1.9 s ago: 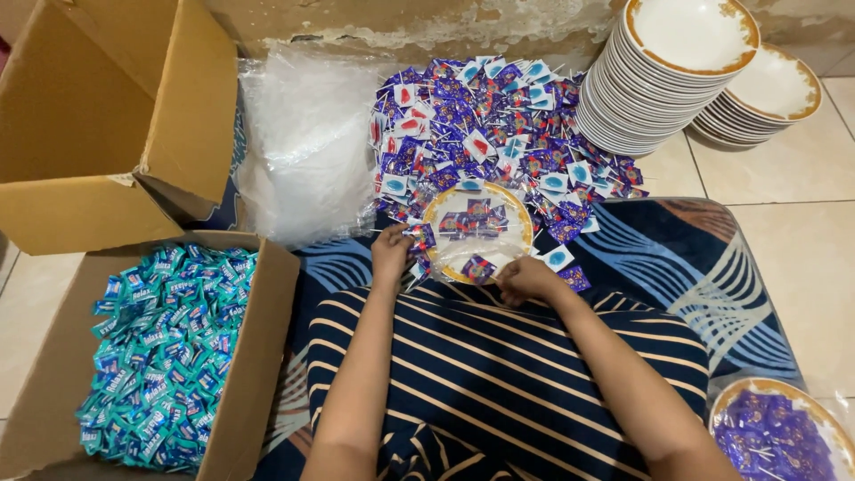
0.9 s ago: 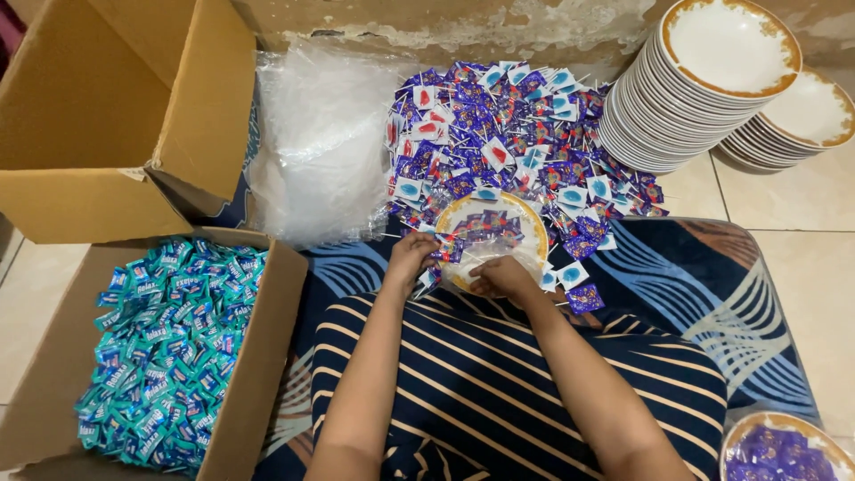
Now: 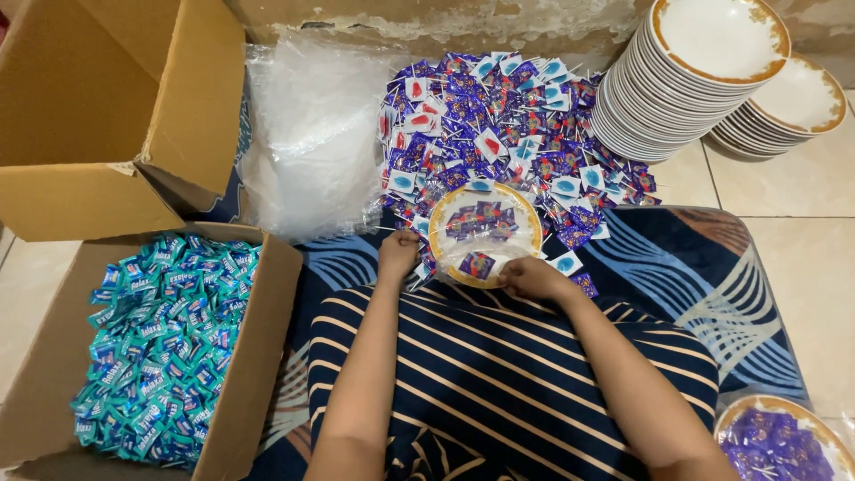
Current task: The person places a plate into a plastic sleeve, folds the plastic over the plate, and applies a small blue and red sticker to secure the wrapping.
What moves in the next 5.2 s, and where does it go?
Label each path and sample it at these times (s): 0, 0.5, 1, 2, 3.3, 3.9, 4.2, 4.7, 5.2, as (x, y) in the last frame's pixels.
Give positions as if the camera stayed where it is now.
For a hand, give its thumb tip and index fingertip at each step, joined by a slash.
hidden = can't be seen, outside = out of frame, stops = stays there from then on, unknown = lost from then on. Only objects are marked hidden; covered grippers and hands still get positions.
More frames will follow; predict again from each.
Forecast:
purple wrapped lollipop: (477, 265) (486, 240) hidden hidden hidden hidden hidden hidden hidden
purple wrapped lollipop: hidden hidden (426, 264) (449, 270) (496, 232) hidden hidden hidden hidden
purple wrapped lollipop: hidden hidden hidden hidden hidden (415, 228) (418, 226) (427, 221) (445, 229)
left hand: (415, 248)/(417, 239) (429, 262)/(421, 256) (424, 262)/(421, 256) (442, 240)/(439, 232) (417, 256)/(407, 245) (410, 235)/(407, 229) (421, 232)/(416, 228) (435, 226)/(427, 228) (452, 229)/(440, 228)
right hand: (501, 283)/(498, 285) (473, 260)/(472, 259) (468, 255)/(465, 257) (474, 286)/(471, 288) (476, 257)/(472, 255) (482, 250)/(481, 250) (487, 247)/(485, 254) (462, 257)/(466, 245) (462, 255)/(460, 259)

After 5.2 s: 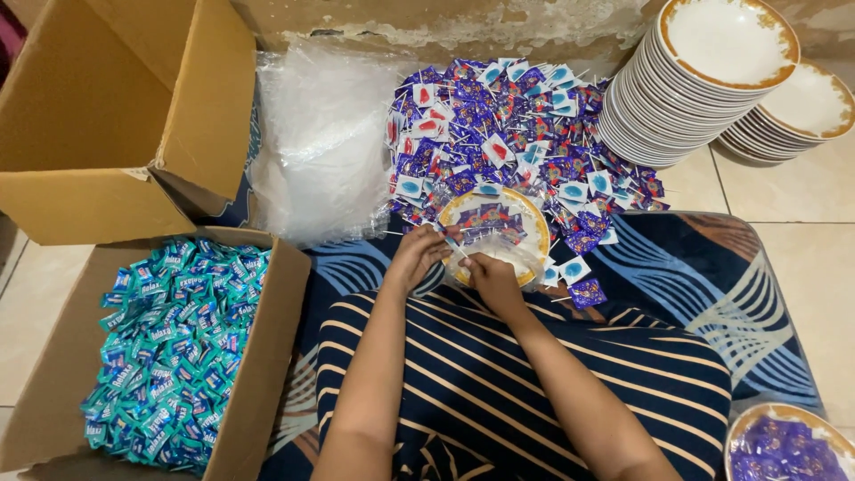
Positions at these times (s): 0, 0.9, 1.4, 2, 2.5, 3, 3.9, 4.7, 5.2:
purple wrapped lollipop: (446, 234) (465, 254) (471, 254) (508, 250) (507, 252) (507, 254) hidden hidden hidden
left hand: (454, 234)/(441, 233) (457, 259)/(456, 251) (461, 251)/(460, 245) (422, 251)/(420, 252) (426, 261)/(423, 236) (430, 268)/(427, 238) (465, 274)/(470, 260) (420, 255)/(410, 240) (401, 240)/(401, 232)
right hand: (464, 260)/(462, 264) (471, 288)/(468, 285) (481, 286)/(478, 282) (497, 271)/(499, 276) (491, 281)/(495, 283) (498, 272)/(502, 283) (497, 274)/(497, 274) (494, 262)/(494, 272) (492, 279)/(487, 285)

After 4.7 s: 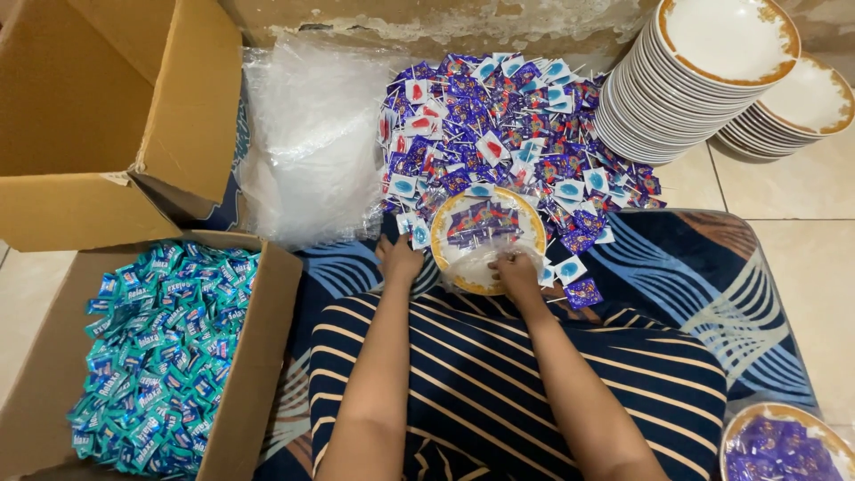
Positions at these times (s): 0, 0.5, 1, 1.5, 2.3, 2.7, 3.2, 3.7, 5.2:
purple and white wrapped lollipop: (406, 224) (406, 225) (407, 223) (439, 236) (471, 284) (479, 271) (485, 267) (497, 259) hidden
purple and white wrapped lollipop: hidden hidden hidden hidden hidden hidden hidden (411, 228) (456, 259)
left hand: (417, 250)/(408, 235) (398, 236)/(398, 228) (391, 232)/(393, 220) (427, 231)/(418, 213) (423, 238)/(423, 233) (430, 255)/(429, 230) (440, 252)/(425, 233) (413, 241)/(409, 229) (450, 255)/(451, 232)
right hand: (492, 258)/(492, 267) (491, 274)/(486, 280) (483, 279)/(479, 288) (472, 260)/(476, 230) (490, 287)/(487, 289) (493, 276)/(492, 278) (507, 273)/(504, 272) (488, 274)/(486, 267) (487, 247)/(480, 265)

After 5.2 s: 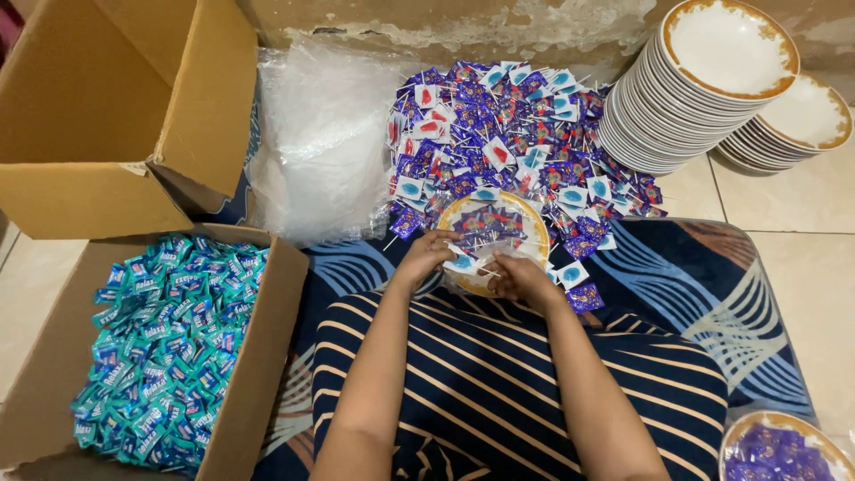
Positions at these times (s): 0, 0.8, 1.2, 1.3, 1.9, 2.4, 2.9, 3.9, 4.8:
purple wrapped lollipop: hidden hidden hidden hidden hidden (442, 234) (466, 259) (490, 263) hidden
left hand: (457, 258)/(458, 235) (425, 249)/(430, 246) (439, 267)/(437, 242) (434, 265)/(436, 244) (429, 261)/(423, 241) (449, 233)/(444, 228) (468, 246)/(459, 246) (422, 233)/(417, 230) (438, 242)/(428, 228)
right hand: (493, 251)/(486, 269) (485, 289)/(482, 297) (483, 283)/(489, 282) (479, 287)/(484, 283) (474, 288)/(472, 280) (473, 275)/(464, 267) (481, 283)/(475, 277) (487, 280)/(484, 269) (477, 280)/(477, 273)

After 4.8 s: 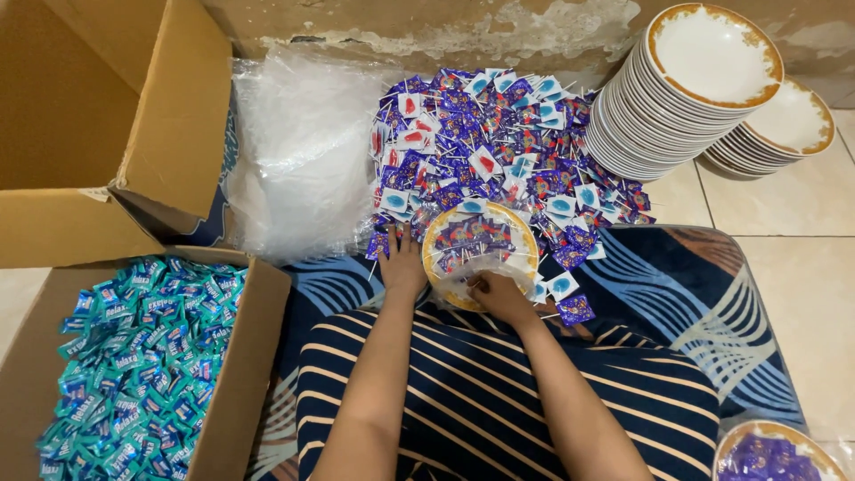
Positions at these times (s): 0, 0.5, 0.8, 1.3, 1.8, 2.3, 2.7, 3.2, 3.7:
purple wrapped lollipop: hidden hidden hidden (413, 230) (438, 247) (471, 281) (486, 265) hidden hidden
left hand: (428, 254)/(417, 240) (412, 261)/(403, 236) (416, 267)/(403, 238) (416, 239)/(414, 221) (423, 239)/(421, 236) (455, 261)/(453, 258) (430, 250)/(433, 247) (433, 254)/(438, 253) (439, 253)/(442, 249)
right hand: (468, 293)/(468, 286) (468, 291)/(468, 284) (470, 293)/(469, 285) (472, 284)/(474, 284) (472, 262)/(469, 247) (498, 292)/(490, 294) (493, 290)/(480, 284) (476, 279)/(477, 280) (543, 281)/(541, 282)

